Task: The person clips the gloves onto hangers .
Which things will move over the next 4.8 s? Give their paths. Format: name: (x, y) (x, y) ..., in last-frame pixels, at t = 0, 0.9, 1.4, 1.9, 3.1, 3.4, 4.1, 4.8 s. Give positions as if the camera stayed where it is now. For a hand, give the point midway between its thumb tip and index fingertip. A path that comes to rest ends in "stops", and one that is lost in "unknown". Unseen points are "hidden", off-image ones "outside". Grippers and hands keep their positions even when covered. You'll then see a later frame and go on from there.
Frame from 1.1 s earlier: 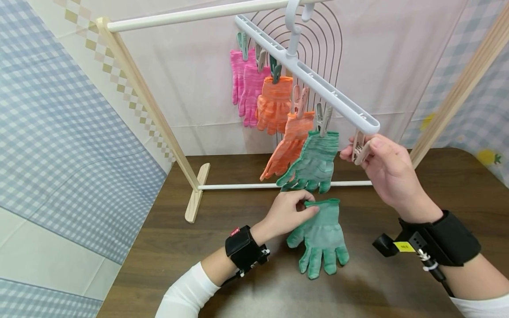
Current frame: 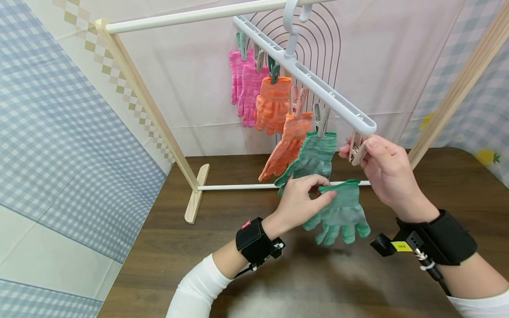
light green knit glove: (343, 210) (354, 204) (354, 199) (356, 201) (355, 195) (355, 196) (352, 200) (354, 194)
left hand: (334, 191) (344, 186) (345, 183) (348, 178) (353, 172) (353, 170) (350, 164) (348, 159)
right hand: (358, 142) (362, 145) (360, 143) (364, 152) (365, 153) (365, 152) (360, 142) (359, 141)

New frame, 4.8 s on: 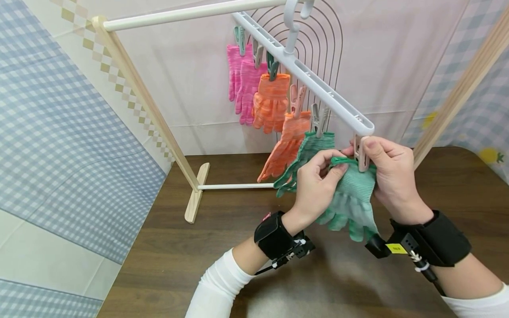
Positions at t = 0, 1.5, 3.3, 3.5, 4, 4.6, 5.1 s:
light green knit glove: (352, 197) (354, 179) (366, 167) (368, 163) (371, 159) (381, 153) (385, 153)
white plastic clip hanger: (297, 69) (312, 71) (311, 69) (311, 67) (310, 67) (318, 65) (318, 65)
left hand: (348, 161) (330, 178) (317, 196) (317, 197) (317, 199) stops
right hand: (359, 143) (372, 163) (378, 172) (380, 167) (382, 162) (388, 171) (396, 178)

